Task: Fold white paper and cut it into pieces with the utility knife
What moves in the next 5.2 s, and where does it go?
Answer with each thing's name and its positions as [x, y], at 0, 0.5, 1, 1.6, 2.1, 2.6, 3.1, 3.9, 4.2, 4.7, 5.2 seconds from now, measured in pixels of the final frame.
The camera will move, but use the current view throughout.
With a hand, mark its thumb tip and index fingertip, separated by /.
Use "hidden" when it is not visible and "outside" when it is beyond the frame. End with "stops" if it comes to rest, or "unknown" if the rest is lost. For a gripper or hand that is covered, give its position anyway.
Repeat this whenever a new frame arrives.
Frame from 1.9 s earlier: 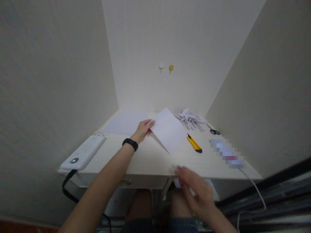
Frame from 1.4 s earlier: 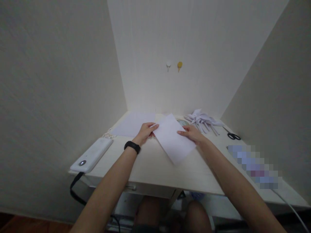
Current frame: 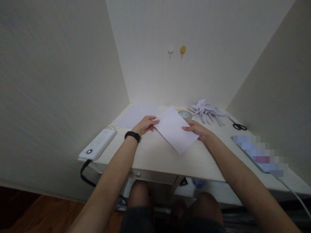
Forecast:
white paper sheet: [176, 129] [177, 130] [178, 131] [178, 131] [179, 130] [170, 129] [166, 133] [170, 139] [174, 138] [176, 129] [178, 129]
left hand: [161, 122]/[160, 122] [161, 124]/[160, 124] [162, 125]/[162, 124] [160, 125]/[162, 122] [158, 121]/[160, 117] [154, 108]/[157, 117] [162, 118]/[160, 119] [168, 121]/[166, 122] [171, 123]/[169, 122] [172, 122]/[171, 118] [173, 122]/[173, 117]
right hand: [182, 129]/[179, 127] [184, 129]/[180, 126] [184, 129]/[180, 126] [185, 130]/[179, 125] [186, 126]/[183, 122] unknown

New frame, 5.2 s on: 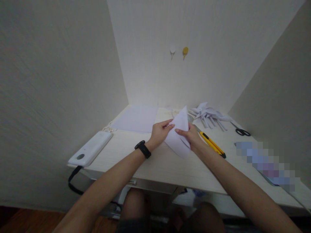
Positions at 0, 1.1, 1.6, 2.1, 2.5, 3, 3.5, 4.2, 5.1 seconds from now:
white paper sheet: [179, 134] [180, 136] [179, 135] [178, 136] [176, 135] [175, 120] [174, 121] [172, 120] [172, 121]
left hand: [174, 126]/[174, 120] [175, 125]/[176, 121] [173, 123]/[174, 120] [178, 121]/[178, 117] [174, 120]/[176, 115] [168, 115]/[171, 108] [168, 116]/[171, 109] [166, 117]/[170, 109] [165, 118]/[170, 110]
right hand: [175, 130]/[178, 123] [179, 127]/[183, 119] [180, 123]/[180, 121] [177, 127]/[178, 124] [179, 116]/[178, 117] [170, 100]/[173, 103] [171, 98]/[173, 101] [172, 98]/[174, 98] [172, 98]/[176, 99]

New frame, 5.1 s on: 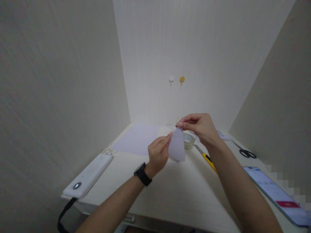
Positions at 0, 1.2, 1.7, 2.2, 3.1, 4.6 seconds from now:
white paper sheet: [177, 146] [179, 149] [178, 149] [179, 149] [179, 150] [183, 168]
left hand: [170, 141]/[174, 134] [171, 143]/[176, 136] [171, 142]/[176, 135] [171, 142]/[176, 136] [172, 141]/[176, 134] [175, 145]/[177, 141]
right hand: [176, 125]/[179, 124] [179, 124]/[183, 125] [178, 123]/[180, 123] [175, 129]/[182, 133] [178, 121]/[179, 124] [180, 132]/[181, 139]

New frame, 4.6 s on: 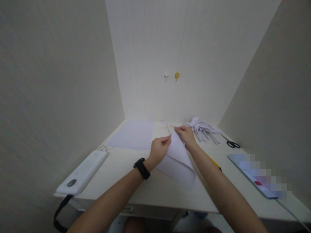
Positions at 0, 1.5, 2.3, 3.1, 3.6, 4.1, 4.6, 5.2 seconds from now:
white paper sheet: [177, 160] [175, 159] [176, 165] [176, 167] [178, 171] [178, 165] [174, 160] [168, 158]
left hand: [170, 139]/[172, 135] [168, 139]/[169, 136] [171, 138]/[170, 140] [173, 141]/[172, 141] [174, 141]/[173, 142] [171, 137]/[169, 140] [167, 135]/[165, 137] [163, 134]/[161, 136]
right hand: [174, 127]/[175, 133] [171, 132]/[175, 136] [170, 133]/[173, 134] [171, 133]/[172, 134] [170, 133]/[172, 136] [167, 136]/[170, 140] [166, 138]/[173, 142] [164, 140]/[171, 144]

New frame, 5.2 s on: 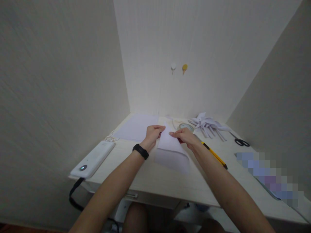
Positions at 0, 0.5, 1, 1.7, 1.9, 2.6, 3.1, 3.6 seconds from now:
white paper sheet: [172, 151] [167, 151] [164, 148] [162, 146] [163, 144] [158, 144] [158, 143] [164, 144]
left hand: [167, 127]/[165, 129] [164, 126]/[163, 127] [161, 125]/[160, 126] [158, 125]/[155, 126] [156, 125]/[154, 126] [154, 125]/[152, 126] [152, 125]/[150, 126] [157, 126]/[154, 128]
right hand: [168, 133]/[175, 138] [166, 135]/[175, 140] [165, 137]/[174, 142] [164, 139]/[175, 142] [164, 137]/[175, 142] [163, 143]/[173, 146] [165, 142]/[173, 147] unknown

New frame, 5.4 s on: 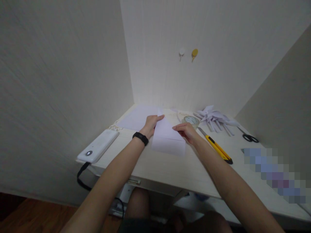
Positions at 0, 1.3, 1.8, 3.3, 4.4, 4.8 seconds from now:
white paper sheet: [168, 137] [185, 148] [183, 154] [185, 149] [181, 146] [185, 144]
right hand: [173, 130]/[173, 129] [180, 136]/[182, 138] [178, 143]/[178, 143] [182, 137]/[182, 137] [191, 130]/[188, 131] [192, 134]/[192, 133]

